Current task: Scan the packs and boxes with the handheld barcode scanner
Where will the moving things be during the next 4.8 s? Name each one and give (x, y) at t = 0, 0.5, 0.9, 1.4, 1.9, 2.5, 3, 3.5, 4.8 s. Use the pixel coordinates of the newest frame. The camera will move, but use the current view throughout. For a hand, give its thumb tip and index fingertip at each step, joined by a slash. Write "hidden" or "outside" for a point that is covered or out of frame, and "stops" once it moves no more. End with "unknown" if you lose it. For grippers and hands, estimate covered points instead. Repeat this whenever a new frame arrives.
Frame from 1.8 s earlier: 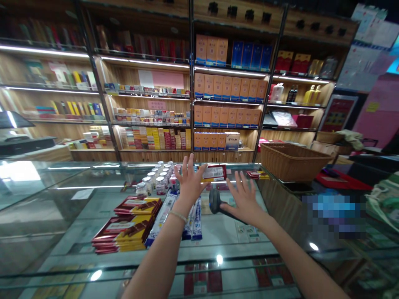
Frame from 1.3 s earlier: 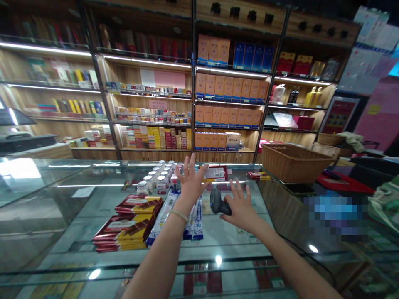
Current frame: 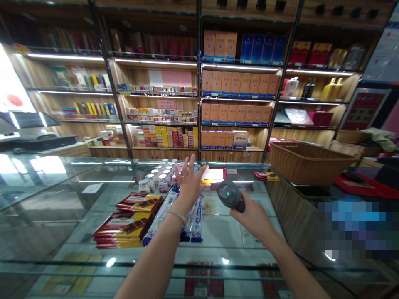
dark gray handheld barcode scanner: (236, 201) (237, 199) (234, 201) (228, 210) (233, 214) stops
red and yellow snack pack: (213, 175) (213, 174) (211, 172) (212, 173) (213, 173) (219, 175) (221, 176) (224, 173) (224, 178)
left hand: (207, 184)/(207, 167) (207, 184)/(206, 167) (205, 183)/(205, 166) (206, 183)/(205, 166) (206, 183)/(205, 166) (213, 185)/(211, 167) (213, 185)/(212, 167) (219, 180)/(217, 170) (219, 178)/(217, 183)
right hand: (234, 210)/(234, 200) (235, 206)/(236, 199) (235, 208)/(234, 199) (227, 217)/(230, 208) (226, 205)/(229, 187) (230, 183)/(232, 166) (231, 186)/(233, 168) (231, 184)/(235, 167) (220, 188)/(220, 169)

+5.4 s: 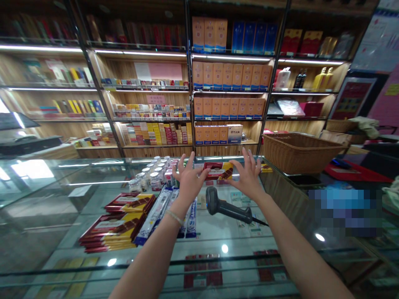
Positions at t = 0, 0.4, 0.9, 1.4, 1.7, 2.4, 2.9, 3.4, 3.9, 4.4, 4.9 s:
red and yellow snack pack: (218, 171) (220, 169) (219, 170) (219, 168) (220, 164) (248, 160) (267, 157) (268, 153) (264, 154) (263, 156) (261, 160)
left hand: (208, 169)/(206, 173) (212, 178)/(202, 155) (208, 180)/(205, 161) (209, 180)/(204, 164) (209, 176)/(205, 161) (237, 170)/(229, 160) (254, 166)/(246, 155) (256, 161)/(249, 151) (255, 162)/(249, 153) (256, 164)/(250, 157) (256, 167)/(249, 161)
right hand: (227, 178)/(231, 163) (229, 176)/(233, 162) (229, 176)/(232, 160) (230, 174)/(233, 167) (230, 171)/(233, 164) (257, 167)/(256, 160) (274, 163)/(274, 155) (274, 159)/(274, 153) (271, 160)/(270, 156) unknown

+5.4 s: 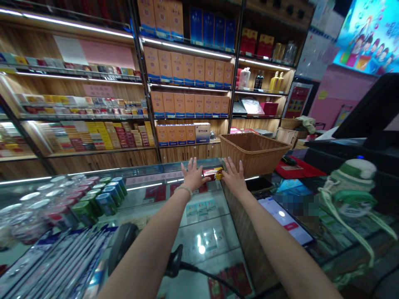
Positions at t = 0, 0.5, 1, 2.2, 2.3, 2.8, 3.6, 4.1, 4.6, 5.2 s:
left hand: (209, 177)/(202, 169) (209, 183)/(205, 174) (209, 186)/(206, 166) (121, 201)/(118, 173) (109, 209)/(108, 179) (40, 259)/(46, 220) outside outside outside outside
right hand: (224, 175)/(223, 172) (224, 175)/(222, 172) (223, 179)/(219, 167) (156, 200)/(158, 178) (146, 207)/(150, 184) (101, 253)/(111, 223) outside outside outside/(1, 285) outside

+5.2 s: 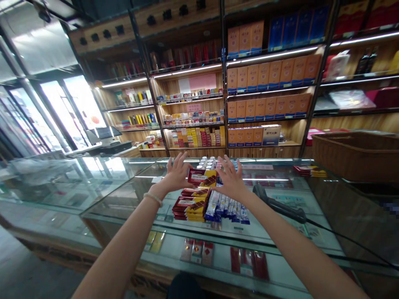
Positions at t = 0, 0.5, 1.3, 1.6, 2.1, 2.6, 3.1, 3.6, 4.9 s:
red and yellow snack pack: (203, 177) (225, 170) (260, 159) (265, 156) (266, 161) (270, 166) (266, 164) (278, 173) (272, 165)
left hand: (194, 188)/(191, 170) (214, 179)/(209, 164) (248, 168)/(242, 153) (254, 164)/(247, 152) (252, 170)/(250, 154) (261, 173)/(262, 159) (260, 170)/(258, 157) (274, 180)/(275, 164) (264, 178)/(264, 155)
right hand: (211, 185)/(215, 171) (235, 180)/(237, 164) (270, 167)/(272, 152) (275, 164)/(276, 150) (273, 171)/(276, 157) (270, 175)/(274, 160) (286, 164)/(285, 149) (273, 175)/(273, 160) (276, 174)/(279, 161)

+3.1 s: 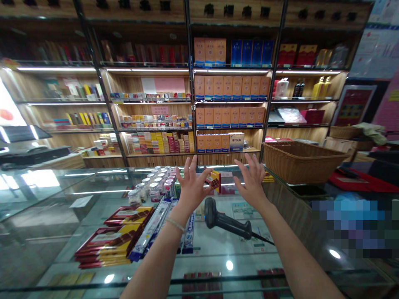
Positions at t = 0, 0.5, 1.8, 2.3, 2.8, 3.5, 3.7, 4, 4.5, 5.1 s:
dark gray handheld barcode scanner: (227, 222) (227, 222) (227, 222) (227, 222) (227, 222) (220, 218) (222, 212) (232, 200) (232, 200) (234, 196)
red and yellow snack pack: (213, 180) (226, 190) (221, 181) (218, 180) (210, 177) (209, 178) (207, 177) stops
left hand: (213, 185)/(210, 171) (226, 196)/(226, 179) (217, 194)/(215, 168) (214, 191)/(212, 172) (207, 187)/(205, 169) (206, 187)/(204, 169) stops
right hand: (237, 177)/(235, 161) (226, 189)/(226, 174) (229, 188)/(232, 174) (226, 187)/(228, 173) (220, 201)/(224, 180) (218, 229)/(220, 214) (223, 221)/(222, 209) (229, 207)/(226, 194) (228, 211)/(228, 197) (231, 205)/(233, 195)

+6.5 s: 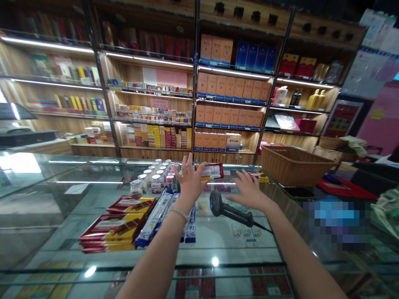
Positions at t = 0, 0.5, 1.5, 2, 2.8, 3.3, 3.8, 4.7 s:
red and yellow snack pack: (210, 171) (215, 174) (221, 176) (223, 178) (224, 176) (223, 175) (223, 174) (228, 163)
left hand: (207, 181)/(205, 164) (210, 183)/(209, 166) (222, 181)/(217, 174) (224, 182)/(221, 180) (215, 175)/(215, 176) (210, 173)/(208, 164) (209, 183)/(211, 166) (218, 171)/(214, 160)
right hand: (226, 196)/(230, 184) (228, 181)/(230, 164) (226, 183)/(231, 169) (223, 185)/(225, 172) (227, 184)/(232, 170) (233, 181)/(235, 170) (234, 182)/(236, 170) (241, 168)/(241, 164)

